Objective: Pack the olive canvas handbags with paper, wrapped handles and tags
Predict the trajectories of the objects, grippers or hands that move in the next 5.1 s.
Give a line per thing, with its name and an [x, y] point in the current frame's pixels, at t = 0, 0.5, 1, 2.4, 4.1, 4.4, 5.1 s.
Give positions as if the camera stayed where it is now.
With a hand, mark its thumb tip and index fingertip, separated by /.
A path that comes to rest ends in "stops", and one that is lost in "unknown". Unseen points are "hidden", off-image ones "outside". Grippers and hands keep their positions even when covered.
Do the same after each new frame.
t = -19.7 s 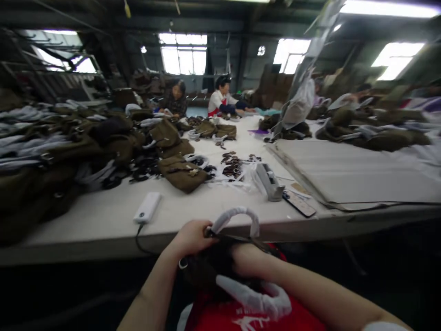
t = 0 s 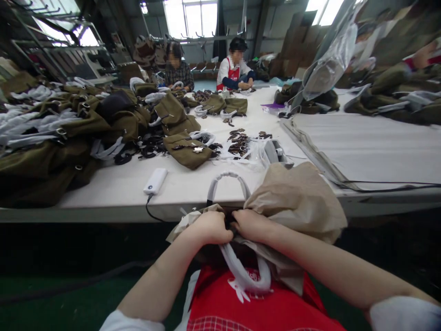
olive canvas handbag with white-wrapped handles: [229, 241] [222, 242] [232, 246] [210, 236] [213, 240] [216, 243] [218, 239]
beige packing paper sheet: [193, 223] [199, 213] [199, 227] [198, 228] hidden hidden hidden
beige packing paper sheet: [293, 207] [272, 203] [231, 194] [225, 220] hidden hidden hidden
coiled dark shoulder strap: hidden hidden hidden hidden [199, 218] [200, 222] [136, 207]
left hand: [230, 232]/[224, 227] [236, 241]/[236, 206] [252, 225]/[253, 217] unknown
right hand: [227, 225]/[227, 222] [302, 266]/[293, 258] [252, 203]/[242, 195] [235, 244]/[237, 248] unknown

